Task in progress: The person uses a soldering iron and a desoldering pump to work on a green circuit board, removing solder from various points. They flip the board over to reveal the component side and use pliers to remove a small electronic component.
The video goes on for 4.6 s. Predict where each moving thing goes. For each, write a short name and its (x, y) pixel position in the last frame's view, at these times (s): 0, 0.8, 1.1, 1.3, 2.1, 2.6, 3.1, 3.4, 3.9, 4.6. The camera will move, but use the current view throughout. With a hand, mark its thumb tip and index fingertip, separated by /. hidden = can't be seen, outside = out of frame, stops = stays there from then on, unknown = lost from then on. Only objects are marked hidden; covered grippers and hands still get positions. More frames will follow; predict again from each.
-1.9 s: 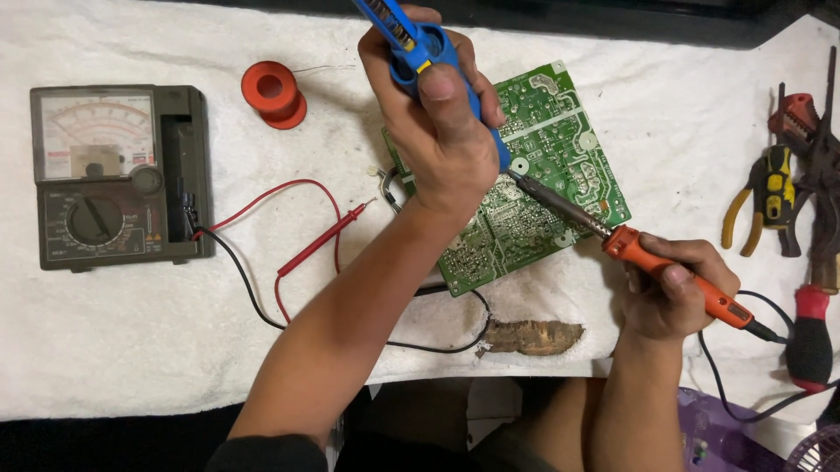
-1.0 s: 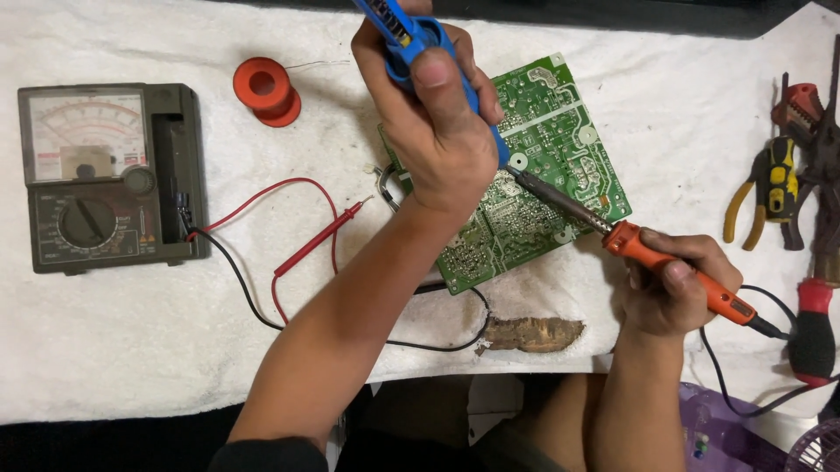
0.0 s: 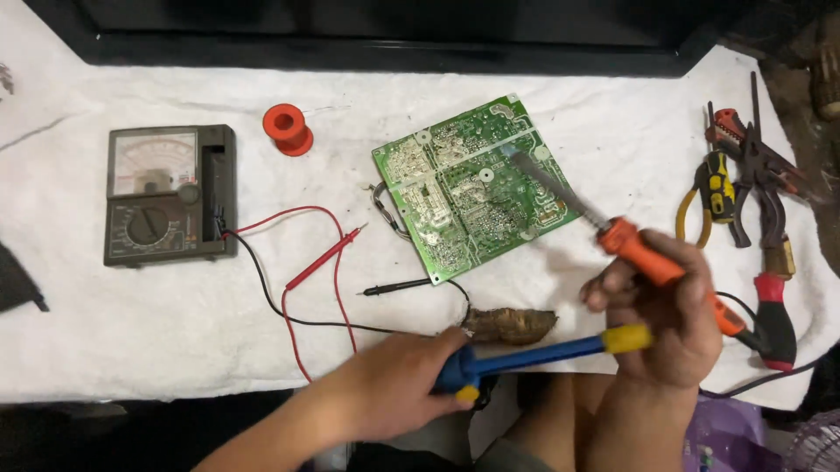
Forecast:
orange soldering iron: (623, 239) (671, 205) (644, 193) (627, 193) (705, 213) (706, 228) (685, 219) (678, 206) (617, 196) (615, 248)
blue desoldering pump: (462, 370) (270, 245) (309, 248) (315, 226) (315, 226) (315, 226) (315, 226) (315, 226) (294, 252) (402, 343)
green and brown circuit board: (479, 187) (479, 187) (479, 187) (479, 187) (502, 177) (521, 166) (492, 171) (487, 183) (483, 200) (482, 211)
left hand: (475, 399)/(455, 356) (313, 265)/(262, 232) (333, 255)/(293, 184) (299, 202)/(291, 161) (448, 131)/(433, 130) (462, 134)/(445, 132) (439, 131)/(420, 135) (405, 160)/(362, 121) (320, 271)/(286, 222) (419, 363)/(395, 314)
right hand: (687, 287)/(644, 244) (668, 252)/(666, 221) (627, 232)/(635, 205) (608, 230)/(620, 205) (719, 271)/(713, 230) (723, 291)/(686, 240) (720, 282)/(700, 234) (723, 265)/(692, 219) (602, 234)/(606, 200) (664, 301)/(633, 251)

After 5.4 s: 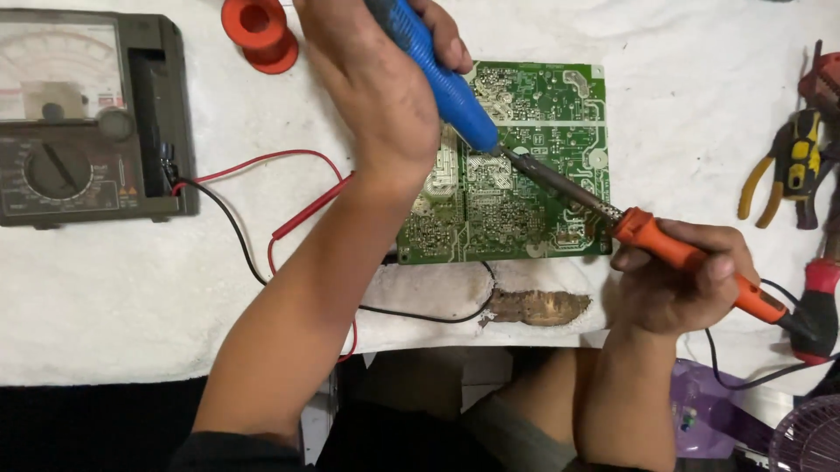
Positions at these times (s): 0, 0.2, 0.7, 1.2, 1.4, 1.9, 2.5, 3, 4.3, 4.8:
orange soldering iron: (639, 229) (644, 230) (644, 232) (640, 235) (639, 234) (638, 236) (710, 241) (528, 437) (641, 229) (643, 225)
blue desoldering pump: (413, 46) (418, 40) (423, 42) (419, 36) (408, 31) (419, 23) (379, 10) outside (392, 7) (398, 5)
left hand: outside outside outside outside (334, 2)/outside (382, 43)/outside outside/(452, 32) (448, 442)/(448, 397) outside outside
right hand: (723, 259)/(669, 235) (733, 262)/(676, 239) (721, 257)/(692, 254) (706, 263)/(679, 248) (702, 263)/(675, 245) (699, 264)/(675, 245) (776, 296)/(770, 264) outside/(558, 453) (735, 260)/(675, 236) (715, 247)/(674, 235)

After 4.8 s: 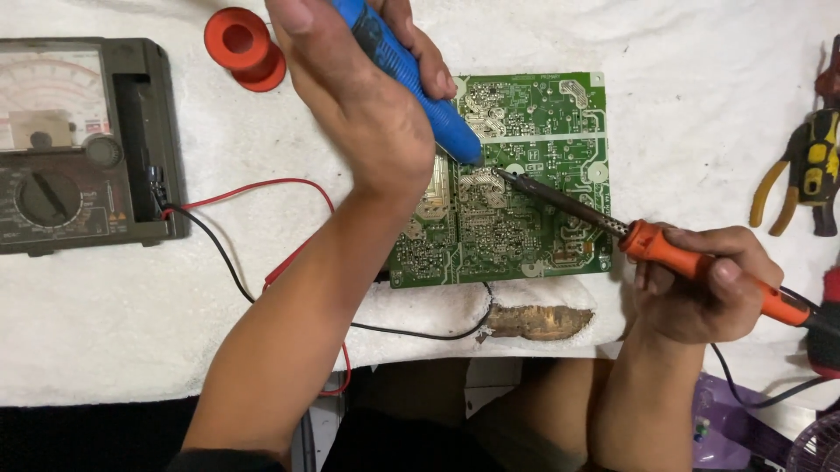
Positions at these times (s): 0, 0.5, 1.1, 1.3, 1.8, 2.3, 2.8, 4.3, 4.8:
orange soldering iron: (646, 243) (645, 246) (642, 247) (680, 252) (719, 265) outside (794, 289) (675, 286) (692, 277)
blue desoldering pump: (374, 39) (369, 40) (371, 49) (347, 40) (687, 200) outside (762, 161) stops
green and brown circuit board: (501, 180) (501, 180) (501, 180) (501, 180) (501, 180) (519, 202) (537, 183) (546, 159) (518, 173)
left hand: (295, 11)/outside (296, 57)/(424, 46) (346, 56)/outside (264, 51)/outside (621, 233)/(695, 150) (494, 95)/(452, 83) (522, 107)/(472, 86) (509, 81)/(468, 69) (481, 104)/(454, 81)
right hand: (721, 267)/(678, 253) (714, 273)/(676, 252) (708, 276)/(674, 252) (772, 290)/(723, 269) (663, 309)/(701, 303) outside (820, 372)/(772, 318) (753, 332)/(706, 291) (718, 309)/(715, 293)

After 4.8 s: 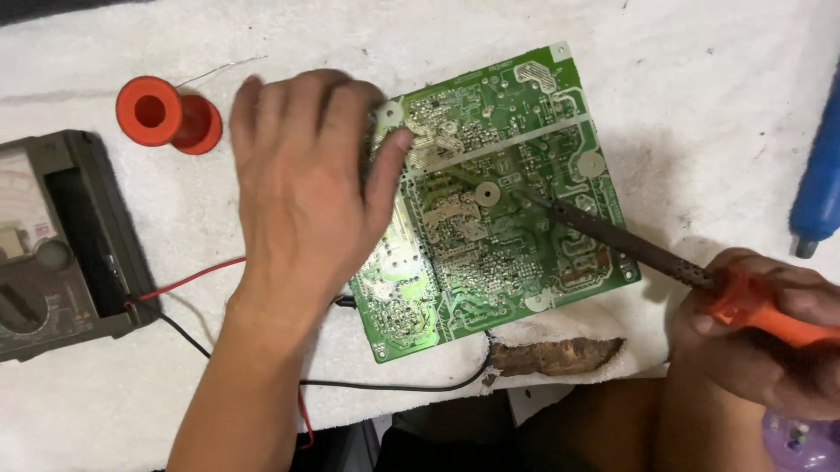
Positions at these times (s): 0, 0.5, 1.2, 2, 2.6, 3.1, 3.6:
orange soldering iron: (743, 298) (743, 290) (711, 291) (639, 307) (622, 324) (778, 260) outside
green and brown circuit board: (479, 207) (469, 205) (469, 205) (475, 207) (478, 208) (478, 208) (595, 253)
left hand: (413, 136)/(377, 112) (472, 242)/(460, 199) (460, 221)/(435, 176) (391, 123)/(352, 119) (396, 122)/(355, 119) (411, 130)/(356, 127) (566, 456)/(492, 457)
right hand: (784, 340)/(776, 320) (788, 292)/(705, 324) (820, 384)/(761, 315) (706, 368)/(681, 321) (669, 389)/(651, 341) (838, 387)/(838, 293) outside

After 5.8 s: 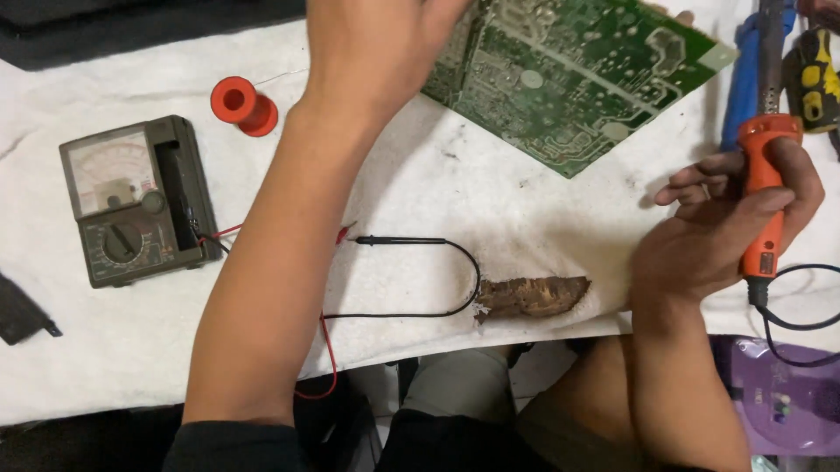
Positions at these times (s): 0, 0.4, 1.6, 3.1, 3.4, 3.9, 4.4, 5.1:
orange soldering iron: (769, 139) (769, 148) outside hidden hidden hidden hidden hidden
green and brown circuit board: hidden hidden (402, 186) (432, 155) stops
yellow and black screwdriver: (816, 76) (816, 76) (816, 76) (477, 233) (477, 224) (479, 244) (477, 222) (490, 245)
right hand: (787, 196)/(779, 149) outside/(823, 156) outside (481, 247)/(478, 216) (483, 245)/(481, 212) (480, 218)/(473, 216) (480, 229)/(478, 207) (499, 222)/(473, 215)

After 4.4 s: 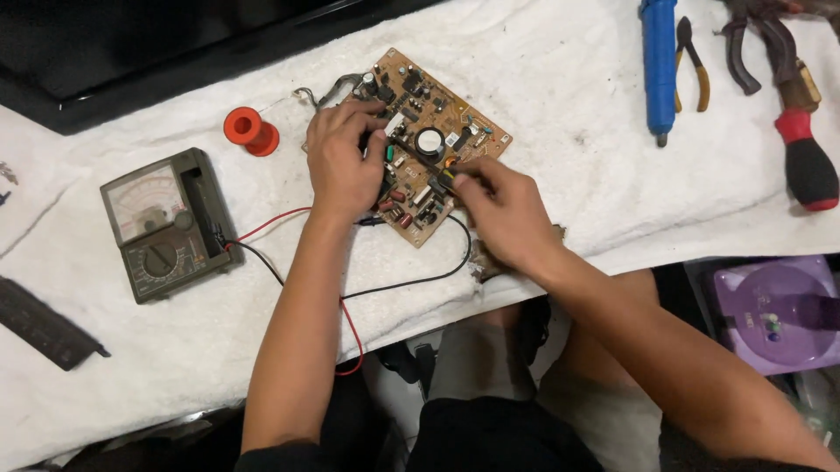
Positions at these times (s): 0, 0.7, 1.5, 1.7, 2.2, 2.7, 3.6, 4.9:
yellow and black screwdriver: (453, 181) (470, 198) (447, 184) (443, 181) (435, 174) (423, 159) (523, 202) (561, 124)
left hand: (382, 134)/(385, 131) (375, 132)/(381, 133) (376, 132)/(384, 131) (377, 133)/(384, 130) (374, 133)/(383, 128) (369, 129)/(371, 111) (369, 134)/(372, 117) (354, 149)/(353, 147)
right hand: (456, 184)/(453, 171) (471, 178)/(450, 178) (441, 199)/(449, 177) (442, 193)/(448, 175) (426, 185)/(442, 170) (436, 169)/(445, 148) (431, 158)/(438, 138) (548, 133)/(565, 136)

